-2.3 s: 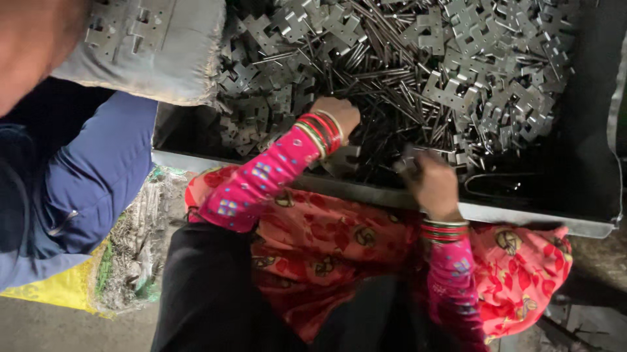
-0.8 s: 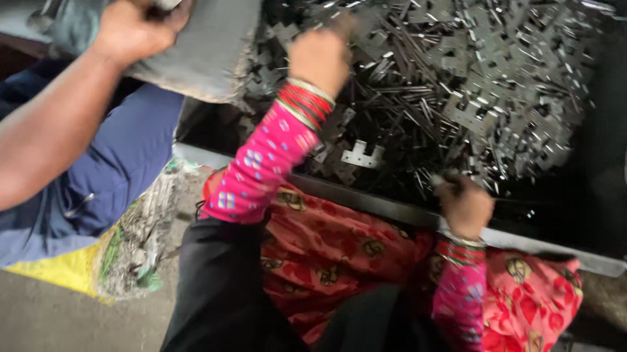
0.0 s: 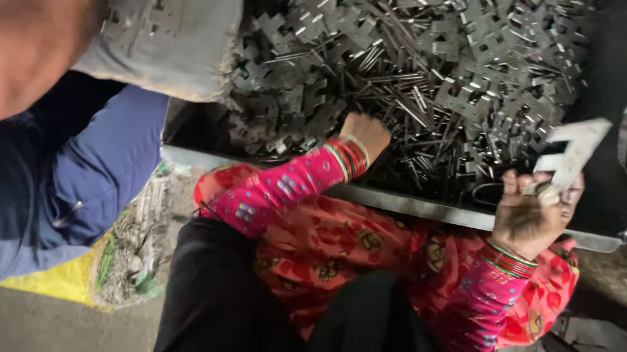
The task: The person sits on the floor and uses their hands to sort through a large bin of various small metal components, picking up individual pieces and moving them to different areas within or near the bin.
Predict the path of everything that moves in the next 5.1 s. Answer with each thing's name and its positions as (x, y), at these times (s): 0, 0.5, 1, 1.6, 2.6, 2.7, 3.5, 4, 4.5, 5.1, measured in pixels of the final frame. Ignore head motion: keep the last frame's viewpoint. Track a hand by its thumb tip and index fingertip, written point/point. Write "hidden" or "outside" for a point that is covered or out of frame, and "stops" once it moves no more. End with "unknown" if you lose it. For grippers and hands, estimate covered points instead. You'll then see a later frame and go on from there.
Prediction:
steel hinge leaf: (572, 152) (461, 157) (507, 176) (422, 96) (156, 10) (156, 10) (156, 10) (156, 10) hidden hidden
steel hinge leaf: hidden (384, 136) (397, 88) (412, 99) hidden hidden hidden hidden hidden hidden
steel hinge leaf: hidden hidden hidden hidden (524, 173) (497, 170) (485, 163) (477, 159) (406, 86) (273, 48)
steel hinge leaf: hidden hidden hidden hidden hidden hidden (390, 58) (406, 69) (402, 90) hidden
left hand: (379, 140)/(378, 134) (371, 143)/(371, 124) (400, 85)/(403, 83) (395, 118)/(405, 89) (355, 103)/(346, 96) (342, 103)/(340, 103) (355, 59)/(371, 31) (389, 95)/(405, 62) (383, 106)/(388, 83) outside
right hand: (548, 185)/(568, 173) (433, 163)/(444, 156) (496, 168)/(494, 158) (453, 122)/(480, 94) (558, 162)/(536, 159) (513, 163)/(497, 161) (354, 171)/(349, 157) (498, 138)/(481, 138) (439, 143)/(446, 131) (497, 158)/(498, 153)

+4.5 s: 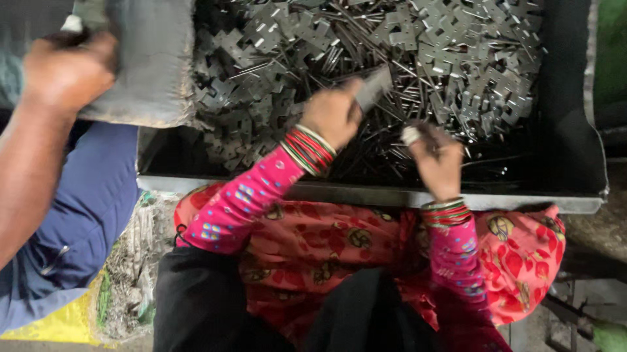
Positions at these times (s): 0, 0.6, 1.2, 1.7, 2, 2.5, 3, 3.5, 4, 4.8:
steel hinge leaf: (373, 88) (240, 66) (118, 47) (118, 47) (118, 47) (118, 47) (118, 47) (118, 47) (118, 47) hidden
steel hinge leaf: hidden hidden (468, 137) (387, 156) (382, 155) (446, 166) (413, 158) (429, 163) (403, 142) hidden
steel hinge leaf: hidden hidden hidden hidden hidden hidden hidden (384, 130) (395, 142) hidden
steel hinge pin: hidden hidden hidden hidden hidden (452, 149) (396, 161) (406, 163) hidden hidden
left hand: (354, 110)/(356, 87) (156, 26)/(154, 29) (333, 149)/(333, 144) (325, 142)/(323, 142) (320, 146)/(319, 143) (306, 106)/(299, 99) (306, 128)/(304, 126) (363, 131)/(366, 111) (398, 158)/(385, 130) (205, 29)/(205, 32)
right hand: (414, 139)/(420, 126) (474, 147)/(473, 141) (492, 162)/(502, 150) (392, 156)/(398, 149) (386, 157)/(393, 155) (481, 148)/(462, 144) (402, 153)/(399, 150) (417, 158)/(415, 146) (409, 143)/(393, 142) (444, 180)/(449, 165)

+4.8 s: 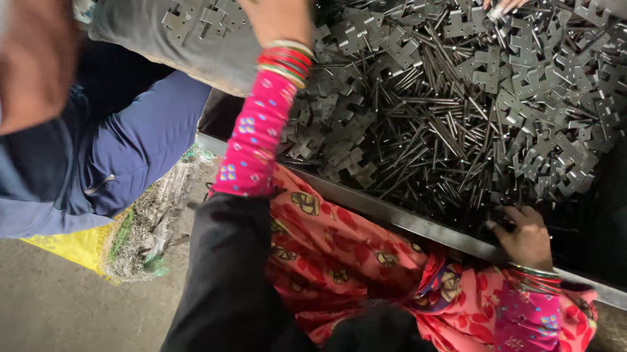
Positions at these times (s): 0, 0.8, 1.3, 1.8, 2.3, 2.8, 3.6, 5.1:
steel hinge leaf: hidden (483, 191) (422, 183) (528, 214) (403, 71) (336, 44) (237, 5) (237, 5)
steel hinge leaf: hidden hidden (422, 149) (428, 130) (394, 71) hidden hidden hidden
steel hinge leaf: hidden hidden hidden hidden hidden hidden (580, 224) (455, 118)
left hand: (309, 11)/(308, 14) (385, 172)/(388, 159) (412, 178)/(426, 146) (446, 107)/(439, 125) (390, 96)/(393, 86) unknown
right hand: (491, 221)/(500, 207) (466, 189)/(471, 183) (425, 195)/(430, 190) (522, 201)/(518, 191) (484, 170)/(489, 161) (512, 167)/(521, 160) (559, 212)/(561, 195) (530, 159)/(549, 162)

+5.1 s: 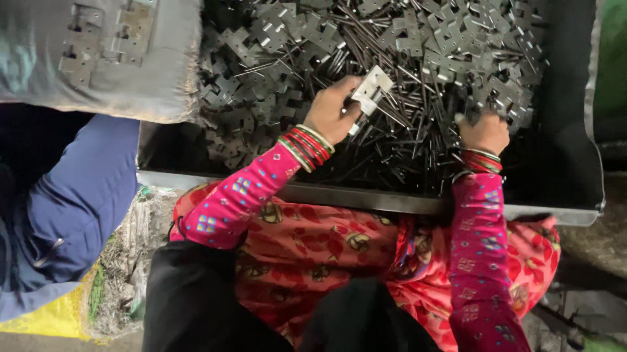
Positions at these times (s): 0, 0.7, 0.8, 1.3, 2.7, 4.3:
steel hinge leaf: (369, 96) (326, 61) (270, 21) hidden (122, 26) hidden
steel hinge leaf: hidden (463, 130) (467, 133) (468, 138) (457, 152) hidden
left hand: (356, 107)/(361, 86) (328, 80)/(335, 59) (281, 44)/(283, 32) (197, 11)/(198, 14) (355, 65)/(350, 36) (247, 8)/(241, 8)
right hand: (464, 115)/(480, 114) (497, 149)/(503, 144) (490, 155)/(497, 147) (487, 166)/(496, 152) (469, 140)/(458, 135) (439, 129)/(447, 127)

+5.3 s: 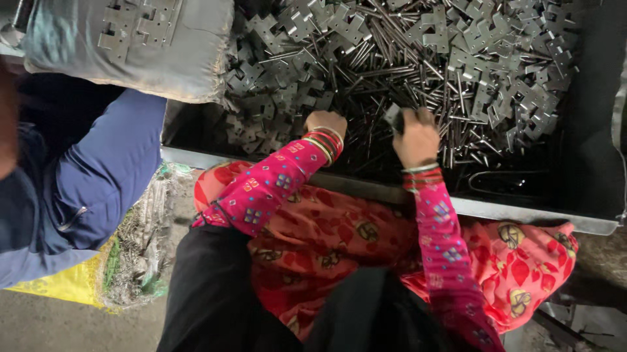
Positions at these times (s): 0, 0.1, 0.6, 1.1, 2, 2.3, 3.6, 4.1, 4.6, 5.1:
steel hinge leaf: (394, 117) (384, 114) (436, 128) (435, 152) (399, 104) (370, 50) (160, 22) (160, 22) (160, 22) hidden
steel hinge leaf: hidden hidden hidden (391, 119) (398, 106) (372, 52) hidden hidden hidden hidden
steel hinge leaf: hidden hidden hidden hidden hidden hidden (383, 117) (435, 145) (390, 86) (287, 56)
steel hinge leaf: hidden hidden hidden hidden hidden hidden (365, 101) (378, 98) (386, 88) hidden
steel hinge leaf: hidden hidden hidden hidden hidden hidden hidden hidden (440, 137) (463, 143)
left hand: (335, 129)/(335, 128) (336, 131)/(336, 130) (331, 109)/(332, 104) (376, 122)/(388, 109) (382, 119)/(389, 98) (342, 76)/(353, 46) (358, 91)/(353, 83) (389, 91)/(380, 79) (372, 105)/(379, 79) (201, 20)/(195, 18)
right hand: (397, 125)/(404, 115) (388, 124)/(395, 112) (428, 125)/(438, 123) (445, 139)/(434, 131) (477, 130)/(489, 116) (475, 127)/(491, 116) (391, 122)/(396, 118) (447, 130)/(433, 123) (447, 134)/(468, 121) (486, 143)/(495, 145)

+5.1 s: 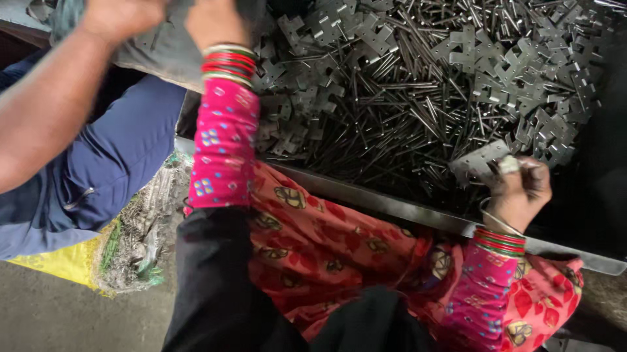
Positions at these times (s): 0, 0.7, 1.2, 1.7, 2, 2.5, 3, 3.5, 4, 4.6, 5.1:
steel hinge leaf: (314, 59) (194, 11) hidden hidden hidden hidden hidden hidden hidden hidden hidden
steel hinge leaf: (480, 162) (493, 178) (393, 122) (484, 156) (454, 163) (405, 82) (291, 48) (188, 18) hidden hidden hidden
steel hinge leaf: hidden hidden hidden (403, 126) (399, 90) (400, 84) hidden hidden hidden hidden hidden
steel hinge leaf: hidden hidden hidden hidden hidden hidden hidden (521, 100) (465, 152) (387, 153) (450, 161)
steel hinge leaf: hidden hidden hidden hidden hidden hidden hidden hidden hidden (381, 71) (413, 110)
left hand: (232, 14)/(227, 12) (342, 98)/(342, 92) (357, 107)/(361, 83) (387, 120)/(393, 92) (398, 97)/(396, 92) (381, 95)/(384, 74) (204, 10)/(197, 1) (318, 78)/(315, 78) (333, 109)/(327, 96) (374, 53)/(371, 56) (408, 130)/(408, 101)
right hand: (504, 165)/(513, 168) (537, 163)/(509, 159) (390, 126)/(400, 120) (506, 138)/(492, 138) (459, 150)/(452, 141) (471, 127)/(476, 119) (504, 105)/(519, 110) (544, 97)/(556, 103) (499, 134)/(466, 136) (391, 159)/(392, 147) (460, 151)/(444, 140)

